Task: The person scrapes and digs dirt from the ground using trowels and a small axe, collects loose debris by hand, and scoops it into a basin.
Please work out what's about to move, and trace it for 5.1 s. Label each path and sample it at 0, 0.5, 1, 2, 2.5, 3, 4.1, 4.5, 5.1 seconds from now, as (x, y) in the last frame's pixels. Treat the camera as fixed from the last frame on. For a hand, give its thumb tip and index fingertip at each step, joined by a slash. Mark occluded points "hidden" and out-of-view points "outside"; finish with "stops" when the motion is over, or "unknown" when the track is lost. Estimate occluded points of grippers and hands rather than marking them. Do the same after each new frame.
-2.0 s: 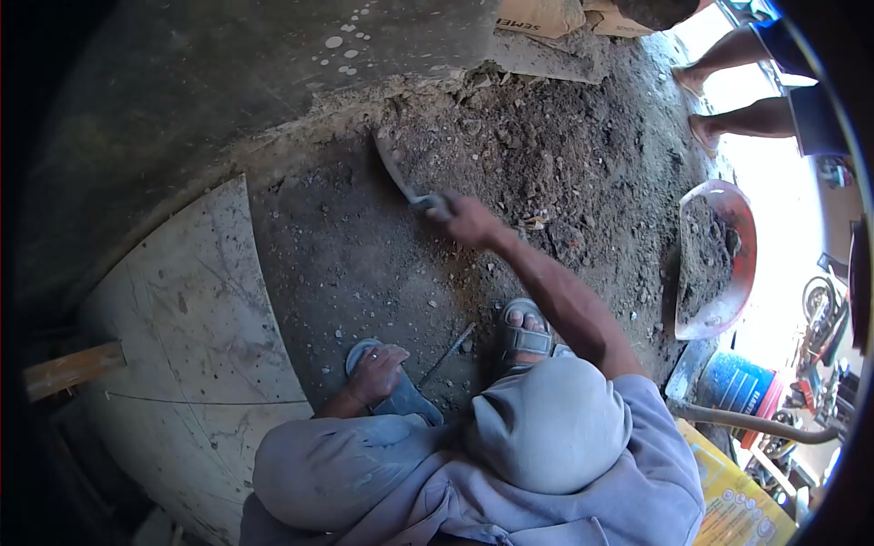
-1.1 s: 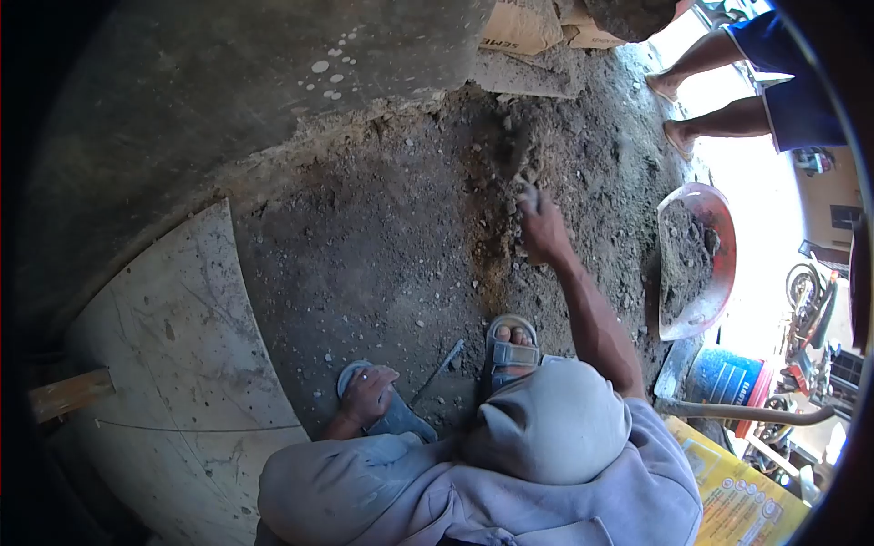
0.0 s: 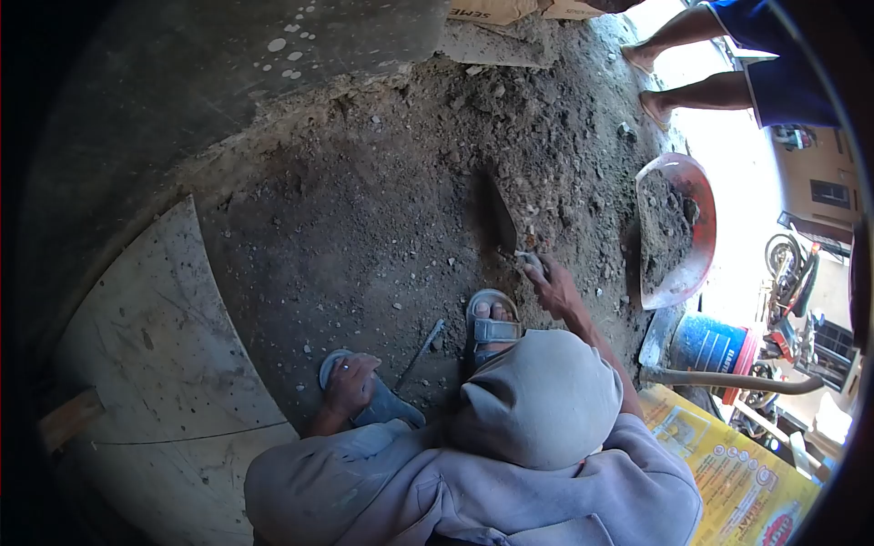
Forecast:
pointed trowel with pale wooden handle: (509, 232) (454, 197) (547, 184) (522, 137) (632, 98) (634, 121) (626, 145) (638, 211) (589, 276)
left hand: (372, 377)/(377, 362) (372, 377)/(378, 363) (371, 376)/(377, 362) (374, 376)/(379, 361) (353, 301)/(361, 288) (470, 130)/(469, 109) (513, 111)/(489, 88) (536, 127)/(524, 110) (538, 132)/(533, 112)
right hand: (527, 266)/(531, 261) (486, 226)/(496, 224) (544, 218)/(547, 219) (526, 169)/(528, 175) (632, 131)/(638, 125) (644, 151)/(647, 146) (629, 180)/(631, 173) (615, 243)/(623, 236) (560, 295)/(572, 295)

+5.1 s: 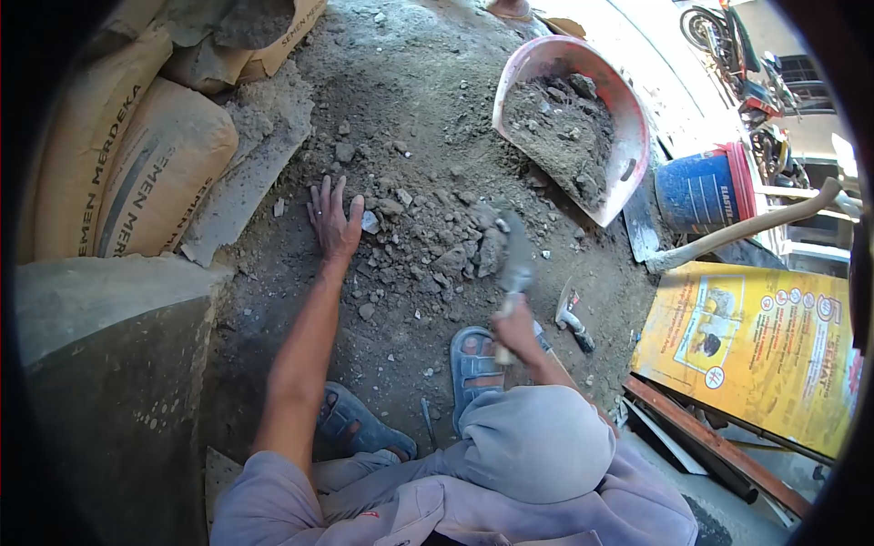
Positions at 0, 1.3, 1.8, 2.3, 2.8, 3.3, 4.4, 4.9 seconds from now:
pointed trowel with pale wooden handle: (516, 266) (588, 255) (562, 220) (490, 144) (536, 217) (459, 258) (412, 124) (509, 205)
left hand: (356, 198)/(339, 178) (346, 171)/(329, 149) (352, 177)/(332, 152) (344, 176)/(330, 151) (368, 159)/(351, 136) (442, 202)/(426, 185) (323, 169)/(301, 162) (369, 197)/(350, 176)
right hand: (499, 310)/(513, 295) (569, 291)/(582, 284) (538, 252)/(547, 243) (494, 193)/(504, 177) (510, 260)/(525, 247) (448, 290)/(450, 279) (445, 164)/(443, 145) (500, 253)/(514, 235)

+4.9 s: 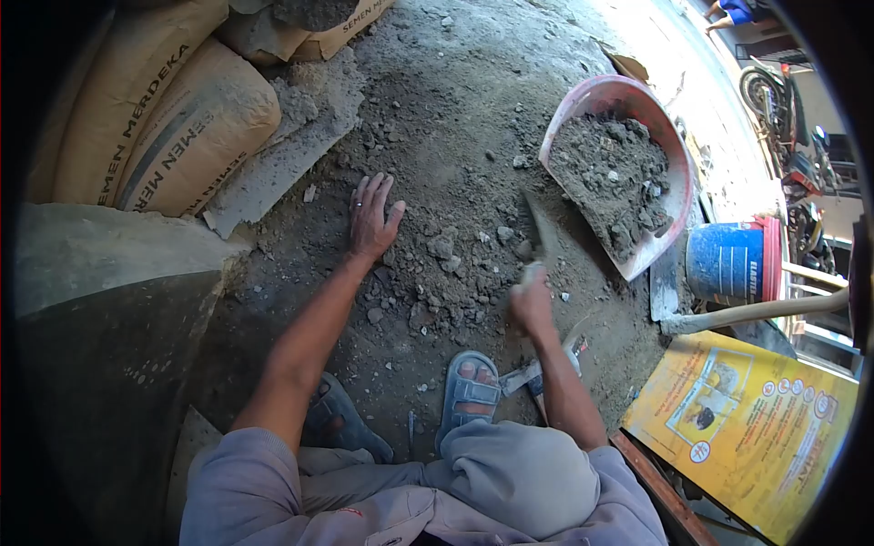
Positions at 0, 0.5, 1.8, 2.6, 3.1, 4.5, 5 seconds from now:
pointed trowel with pale wooden handle: (539, 242) (468, 301) (399, 187) (529, 280) (458, 333) (554, 271) (566, 317)
left hand: (401, 205)/(387, 178) (446, 244)/(432, 226) (343, 198)/(327, 186) (396, 260)/(386, 232) (445, 276)/(434, 256) (362, 228)/(356, 201) unknown
right hand: (520, 287)/(538, 272) (450, 335)/(453, 320) (447, 223)/(445, 203) (512, 331)/(526, 315) (442, 367)/(442, 357) (535, 317)/(551, 310) (536, 346)/(553, 343)

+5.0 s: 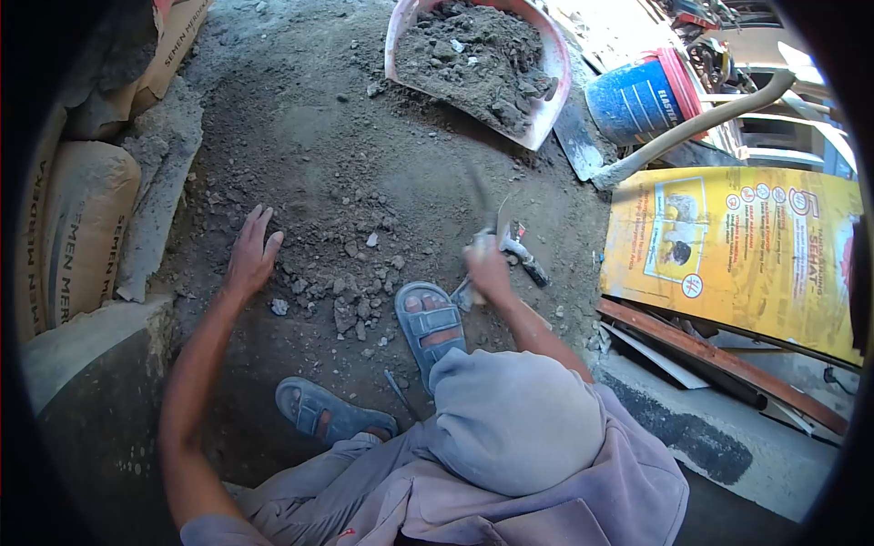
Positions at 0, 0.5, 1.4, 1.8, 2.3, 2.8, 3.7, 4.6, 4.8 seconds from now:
pointed trowel with pale wooden handle: (483, 207) (547, 186) (545, 101) (562, 75) (540, 128) (550, 120) (401, 83) (362, 102) (394, 100)
cut red plastic basin: (478, 57) (478, 57) (474, 35) (458, 15) stops
right hand: (467, 249)/(485, 238) (525, 209)/(539, 202) (526, 99)/(539, 102) (545, 79)/(555, 83) (523, 152)/(534, 149) (537, 141)/(549, 139) (419, 123)/(424, 117) (396, 108)/(399, 97) (416, 137)/(423, 125)

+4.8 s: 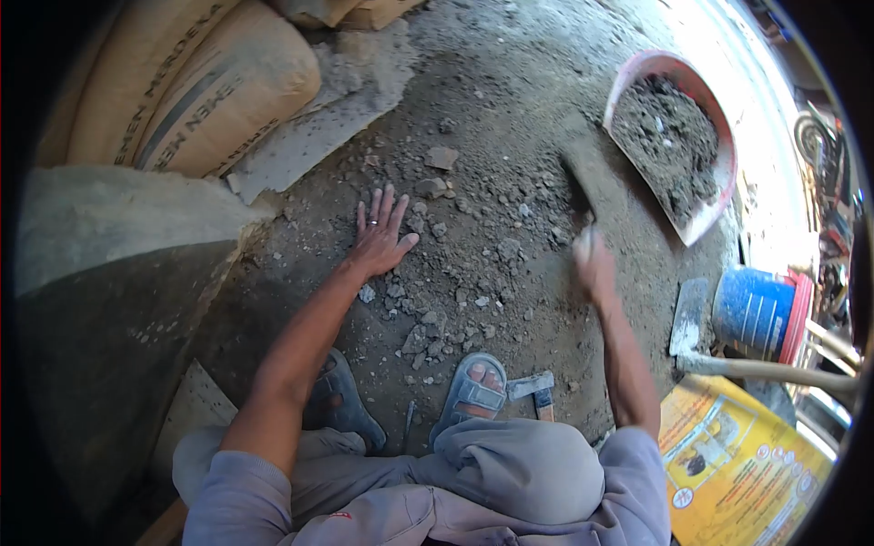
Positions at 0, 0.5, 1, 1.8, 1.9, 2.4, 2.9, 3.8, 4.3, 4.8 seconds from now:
pointed trowel with pale wooden handle: (582, 194) (449, 140) (402, 148) (363, 161) (355, 162) (366, 186) (397, 209) (422, 259) (450, 220) (384, 374)
left hand: (412, 236)/(400, 194) (379, 240)/(365, 207) (312, 247)/(296, 232) (303, 260)/(285, 249) (305, 260)/(286, 248) (305, 261)/(287, 249) (317, 269)/(308, 251) (298, 393)/(302, 377) (296, 382)/(299, 364) (300, 364)/(303, 346)
right hand: (578, 242)/(590, 234) (490, 174)/(498, 163) (448, 161)/(451, 152) (400, 176)/(405, 169) (391, 172)/(395, 167) (420, 169)/(413, 165) (463, 201)/(465, 196) (440, 300)/(439, 304) (471, 259)/(466, 271) (420, 391)/(424, 378)

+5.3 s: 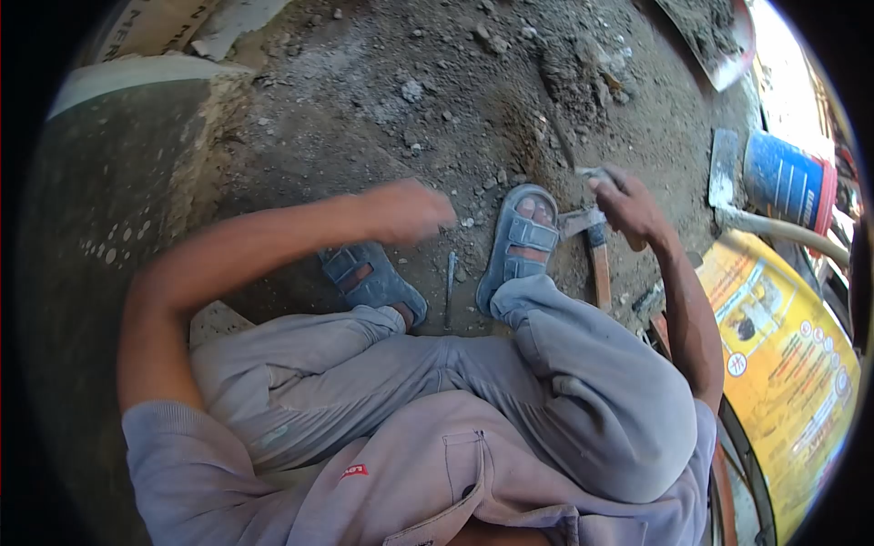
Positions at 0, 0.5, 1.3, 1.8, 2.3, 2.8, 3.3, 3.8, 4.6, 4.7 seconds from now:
pointed trowel with pale wooden handle: (567, 150) (524, 238) (538, 193) (480, 181) (493, 142) (585, 47) outside (543, 98) (593, 184) (585, 190)
thin metal chisel: (451, 284) (441, 273) (296, 213) hidden hidden hidden hidden hidden hidden hidden
left hand: (435, 235)/(441, 226) (437, 305)/(442, 302) (300, 228)/(297, 230) (271, 355)/(280, 363) (283, 372)/(292, 381) (293, 329)/(302, 341) (320, 229)/(326, 242) (341, 212)/(348, 222) (399, 182)/(404, 186) (413, 178)/(418, 181)
right hand: (594, 186)/(598, 194) (580, 258)/(586, 242) (588, 209)/(588, 199) (532, 188)/(532, 177) (538, 154)/(546, 150) (599, 77)/(607, 81) outside/(506, 10) (587, 133)/(592, 126) (636, 210)/(638, 199) (627, 216)/(632, 207)

